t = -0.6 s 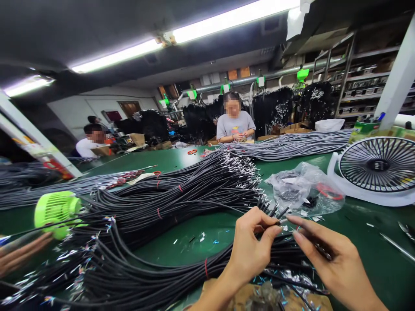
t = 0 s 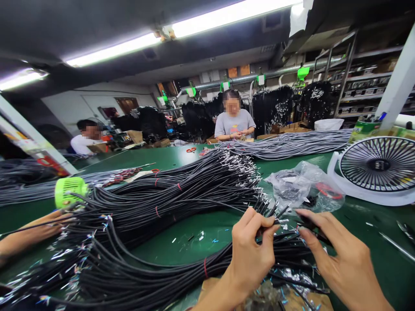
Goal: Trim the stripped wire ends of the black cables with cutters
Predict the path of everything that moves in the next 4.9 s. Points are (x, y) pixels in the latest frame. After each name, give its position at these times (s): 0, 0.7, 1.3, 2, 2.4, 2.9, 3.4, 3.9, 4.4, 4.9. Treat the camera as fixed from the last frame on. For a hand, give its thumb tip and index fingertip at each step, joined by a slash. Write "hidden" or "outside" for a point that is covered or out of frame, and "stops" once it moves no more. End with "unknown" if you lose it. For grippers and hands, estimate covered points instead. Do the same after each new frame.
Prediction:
small black cutters: (316, 232) (304, 239) (317, 227) (302, 233) (303, 238) (323, 238) (318, 235) (314, 237) (323, 231) (310, 241)
black cable with stripped end: (268, 225) (277, 228) (279, 228) (280, 228) (282, 229) (285, 232) (289, 235) (281, 229) (287, 235) (287, 237)
left hand: (270, 225)/(274, 231) (271, 226)/(278, 235) (275, 228)/(283, 232) (272, 228)/(281, 232) (274, 229)/(282, 232) (283, 229)/(290, 233) (301, 242)/(294, 244) (282, 231)/(285, 237) (299, 242)/(287, 245) (283, 240)/(287, 250)
right hand: (303, 229)/(297, 211) (300, 237)/(295, 219) (306, 230)/(303, 215) (302, 236)/(298, 220) (299, 238)/(296, 224) (301, 233)/(293, 219) (298, 225)/(302, 236) (296, 228)/(294, 229) (294, 228)/(294, 232) (295, 234)/(293, 236)

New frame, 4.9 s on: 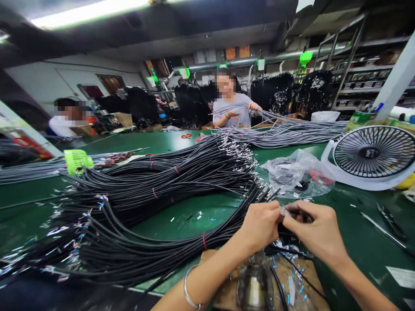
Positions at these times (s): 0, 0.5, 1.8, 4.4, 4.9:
small black cutters: (302, 216) (312, 212) (306, 209) (296, 209) (296, 209)
black cable with stripped end: (281, 213) (276, 203) (276, 204) hidden hidden
left hand: (276, 216)/(280, 225) (279, 204)/(281, 213) (280, 197)/(275, 218) unknown
right hand: (288, 210)/(286, 212) (291, 206)/(286, 203) (290, 210)/(290, 195) (294, 209)/(283, 206) (295, 209)/(283, 204)

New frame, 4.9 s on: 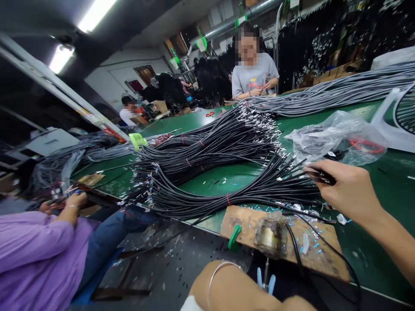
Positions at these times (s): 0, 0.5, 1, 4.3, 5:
small black cutters: (321, 176) (319, 177) (319, 177) hidden (347, 167)
black cable with stripped end: hidden hidden hidden (314, 195) (297, 177)

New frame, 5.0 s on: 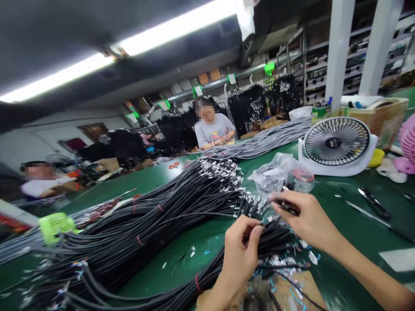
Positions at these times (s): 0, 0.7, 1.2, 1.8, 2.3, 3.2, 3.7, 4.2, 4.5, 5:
small black cutters: (288, 206) (281, 223) (276, 219) (280, 230) (278, 230) (281, 226) (285, 219) (284, 215) (286, 230) (284, 215)
black cable with stripped end: (257, 226) (255, 223) (247, 225) (247, 230) (247, 231) (251, 223) (257, 229) (257, 226) (256, 225) (254, 228)
left hand: (259, 226)/(263, 233) (260, 226)/(260, 214) (244, 234)/(257, 239) (245, 238)/(262, 237) (243, 238)/(261, 237) (251, 222)/(255, 240) (259, 232)/(260, 239) (263, 228)/(262, 244) (261, 225)/(260, 247) (257, 229)/(256, 235)
right hand: (276, 205)/(268, 203) (268, 221)/(265, 223) (263, 220)/(258, 212) (260, 229)/(252, 225) (259, 230)/(255, 226) (264, 223)/(259, 221) (264, 217)/(271, 227) (265, 216)/(269, 226) (270, 224)/(265, 224) (270, 217)/(274, 226)

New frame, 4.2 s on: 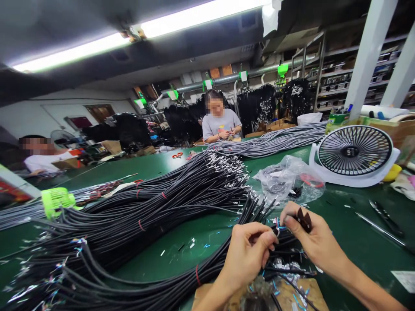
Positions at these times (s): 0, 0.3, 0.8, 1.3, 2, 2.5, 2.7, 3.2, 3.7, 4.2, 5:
small black cutters: (304, 220) (304, 236) (302, 220) (299, 217) (299, 218) (302, 226) (299, 232) (297, 219) (301, 234) (295, 226) (302, 226)
left hand: (280, 231)/(276, 248) (278, 228)/(273, 251) (271, 231)/(269, 237) (274, 233)/(270, 237) (274, 228)/(269, 237) (278, 237)/(276, 241) (273, 236)/(268, 243) (275, 236)/(272, 243) (278, 229)/(274, 250) (276, 228)/(271, 245) (273, 224)/(271, 245)
right hand: (283, 218)/(285, 230) (286, 228)/(281, 227) (286, 220)/(290, 230) (278, 222)/(281, 230) (279, 218)/(280, 227) (282, 224)/(285, 231) (284, 230)/(286, 235) (280, 225)/(279, 233) (283, 228)/(284, 233) (292, 221)/(290, 224) (283, 221)/(280, 223)

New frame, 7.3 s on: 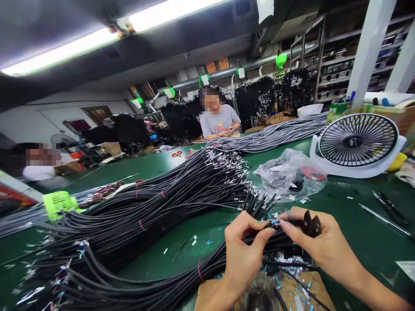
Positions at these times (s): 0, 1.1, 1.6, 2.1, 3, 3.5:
small black cutters: (310, 225) (306, 242) (306, 229) (308, 226) (298, 225) (297, 227)
left hand: (271, 227)/(268, 234) (270, 225)/(266, 235) (270, 226)/(271, 232) (267, 225)/(272, 244) (261, 228)/(265, 223) (259, 228)/(264, 223)
right hand: (281, 224)/(276, 224) (286, 232)/(277, 219) (284, 225)/(279, 224) (282, 222)/(278, 224) (280, 219)/(271, 208) (280, 225)/(267, 218)

